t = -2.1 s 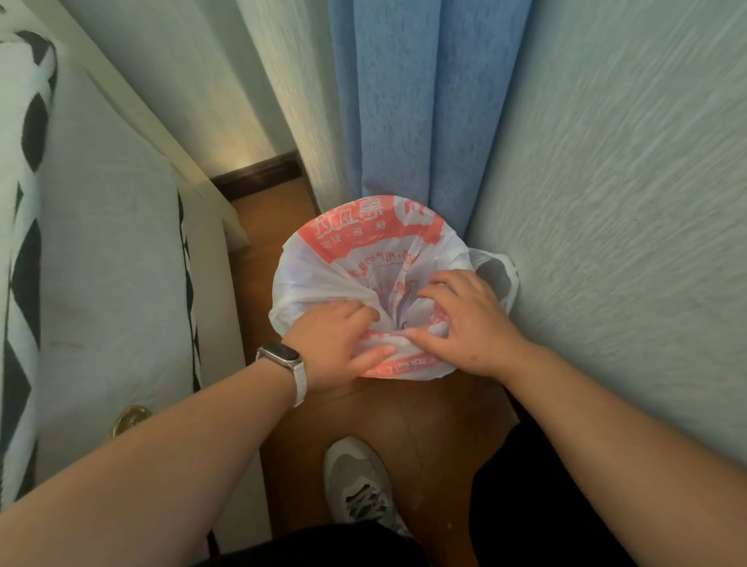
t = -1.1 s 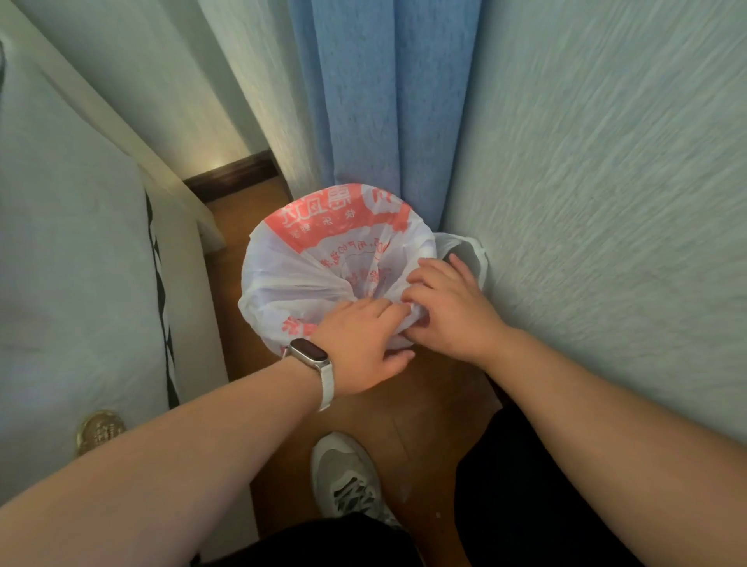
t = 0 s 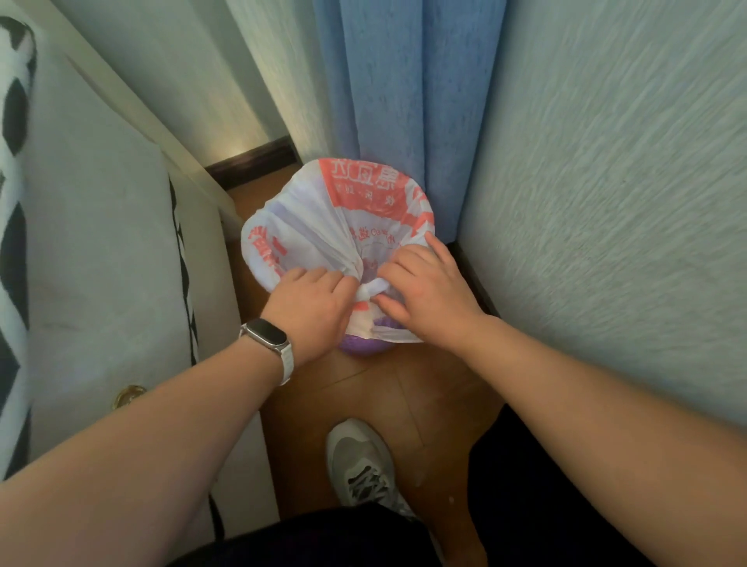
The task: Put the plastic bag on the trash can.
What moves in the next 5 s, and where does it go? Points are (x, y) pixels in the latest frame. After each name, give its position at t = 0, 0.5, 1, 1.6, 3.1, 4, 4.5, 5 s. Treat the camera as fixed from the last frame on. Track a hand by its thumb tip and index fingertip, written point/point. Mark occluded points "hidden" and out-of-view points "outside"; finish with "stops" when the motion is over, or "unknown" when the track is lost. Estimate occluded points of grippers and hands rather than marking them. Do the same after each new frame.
white plastic bag with red print: (343, 240) (366, 244) (356, 199) (348, 185) (355, 126) (355, 136) (341, 152) (339, 136)
purple perforated trash can: (360, 327) (331, 382) (326, 364) (337, 335) (345, 301) (348, 291) (336, 293) (343, 299)
left hand: (348, 311)/(342, 298) (343, 224)/(333, 222) (344, 184)/(335, 176) (305, 148)/(299, 163) (345, 135)/(324, 90) (341, 130)/(333, 98) (294, 122)/(295, 134) (345, 135)/(345, 98)
right hand: (378, 290)/(385, 278) (339, 281)/(372, 208) (369, 181)/(381, 168) (388, 163)/(385, 144) (378, 115)/(412, 91) (382, 130)/(410, 117) (384, 132)/(405, 102) (369, 124)/(395, 130)

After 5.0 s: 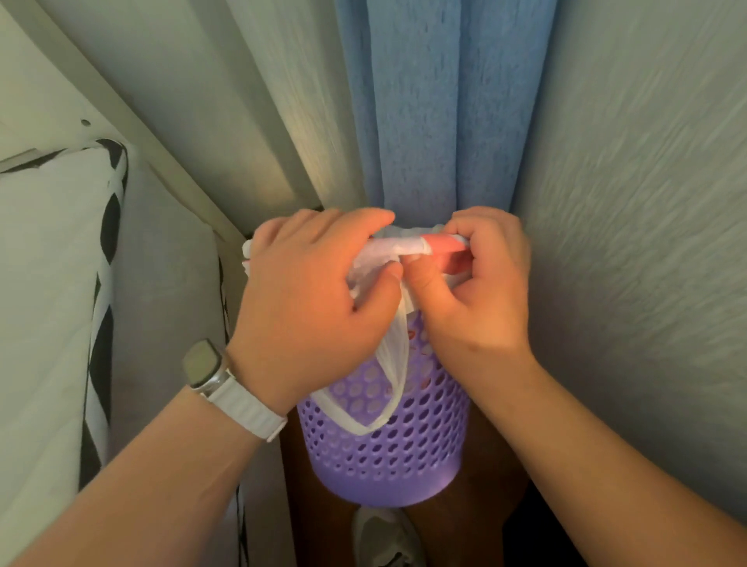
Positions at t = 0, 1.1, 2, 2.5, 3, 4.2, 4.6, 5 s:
white plastic bag with red print: (388, 253) (393, 252) (399, 249) (394, 239) (411, 246) (402, 248) (414, 244) (399, 252)
purple perforated trash can: (391, 403) (381, 403) (385, 411) (390, 365) (398, 394) (386, 379) (405, 381) (383, 391)
left hand: (395, 257)/(394, 223) (380, 254)/(387, 240) (393, 255)/(398, 233) (351, 247)/(362, 237) (394, 258)/(402, 235) (365, 251)/(372, 244) (376, 251)/(379, 233) (372, 253)/(380, 246)
right hand: (415, 244)/(436, 243) (396, 251)/(424, 248) (418, 249)/(431, 247) (432, 256)/(448, 223) (429, 252)/(448, 244) (416, 265)/(434, 231) (447, 250)/(463, 231) (405, 265)/(424, 242)

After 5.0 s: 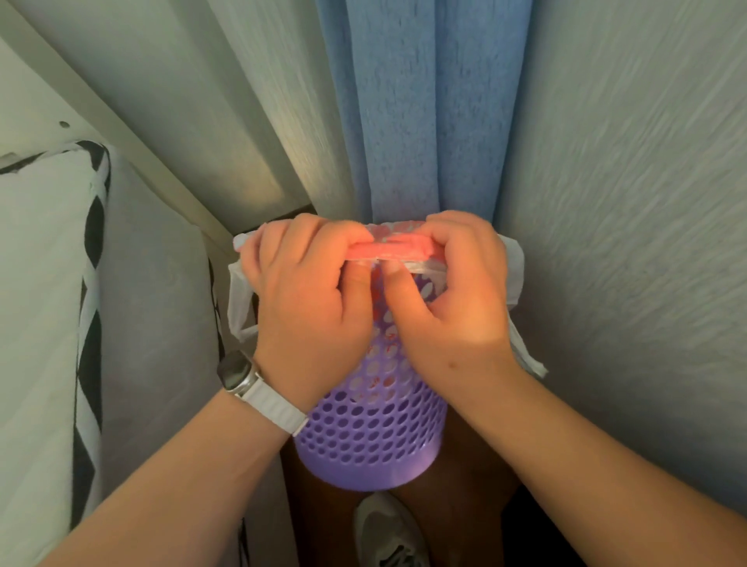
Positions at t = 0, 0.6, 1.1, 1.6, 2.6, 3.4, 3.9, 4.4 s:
white plastic bag with red print: (388, 246) (403, 231) (363, 240) (366, 212) (328, 195) (307, 189) (289, 172) (315, 198)
purple perforated trash can: (376, 386) (398, 375) (352, 379) (366, 377) (343, 362) (318, 344) (300, 357) (315, 347)
left hand: (361, 247)/(368, 240) (352, 241)/(362, 230) (337, 237)/(339, 239) (345, 224)/(335, 205) (295, 196)/(280, 202) (247, 180)/(247, 181) (257, 171)/(253, 135) (251, 181)/(261, 187)
right hand: (394, 258)/(413, 235) (435, 229)/(453, 224) (373, 249)/(395, 218) (386, 213)/(411, 198) (357, 181)/(391, 169) (345, 175)/(378, 156) (304, 165)/(349, 160) (341, 186)/(376, 149)

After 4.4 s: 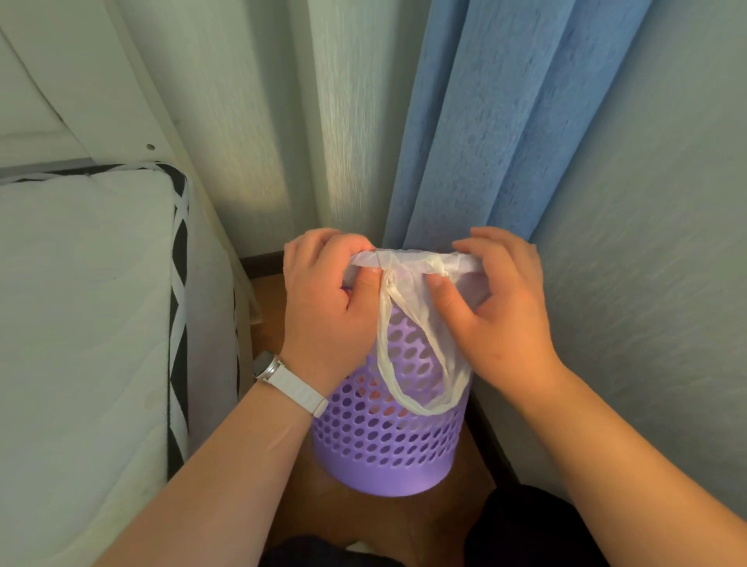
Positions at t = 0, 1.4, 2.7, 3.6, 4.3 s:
purple perforated trash can: (391, 388) (403, 397) (394, 401) (390, 392) (415, 392)
left hand: (367, 255)/(371, 260) (396, 258)/(392, 224) (391, 252)/(388, 243) (389, 245)/(384, 225) (375, 250)/(374, 258)
right hand: (435, 274)/(452, 249) (451, 253)/(474, 256) (417, 254)/(443, 253) (418, 245)/(442, 250) (447, 251)/(466, 245)

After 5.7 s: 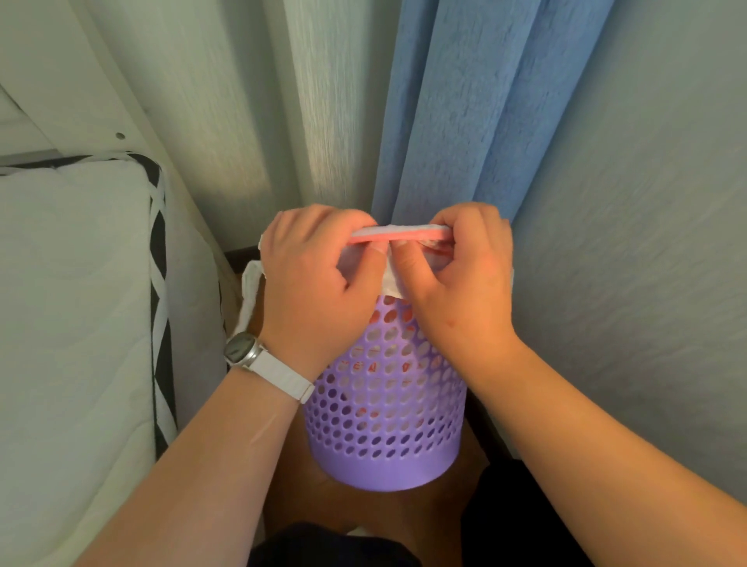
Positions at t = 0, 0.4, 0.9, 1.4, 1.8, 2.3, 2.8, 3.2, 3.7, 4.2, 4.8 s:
white plastic bag with red print: (391, 246) (396, 258) (404, 243) (399, 252) (404, 244) (397, 247) (407, 246) (408, 263) (410, 258) (406, 268) (391, 275)
purple perforated trash can: (385, 376) (394, 374) (395, 377) (393, 374) (396, 370) (391, 368) (395, 374) (395, 375) (403, 385) (386, 375) (384, 376)
left hand: (379, 236)/(376, 228) (359, 234)/(359, 239) (399, 246)/(393, 223) (360, 232)/(358, 235) (386, 239)/(375, 209) (357, 230)/(359, 233) (392, 244)/(391, 222) (365, 241)/(368, 243) (401, 248)/(391, 234) (370, 250)/(365, 255) (386, 322)/(371, 328)
right hand: (404, 235)/(429, 233) (432, 248)/(452, 219) (417, 237)/(443, 232) (440, 243)/(458, 214) (427, 231)/(449, 223) (422, 245)/(447, 211) (415, 236)/(443, 232) (427, 253)/(446, 219) (423, 238)/(446, 234) (436, 267)/(436, 229) (435, 319)/(442, 315)

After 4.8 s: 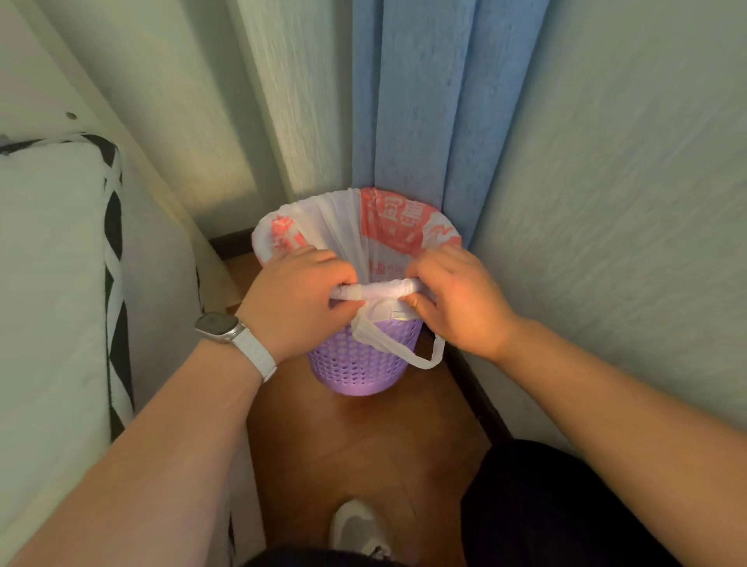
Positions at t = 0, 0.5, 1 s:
white plastic bag with red print: (360, 243) (356, 302) (342, 323)
purple perforated trash can: (357, 348) (370, 382) (353, 357)
left hand: (355, 293)/(341, 300) (360, 368)/(349, 361) (346, 408)/(344, 392)
right hand: (409, 287)/(417, 283) (405, 349)/(410, 342) (391, 383)/(393, 372)

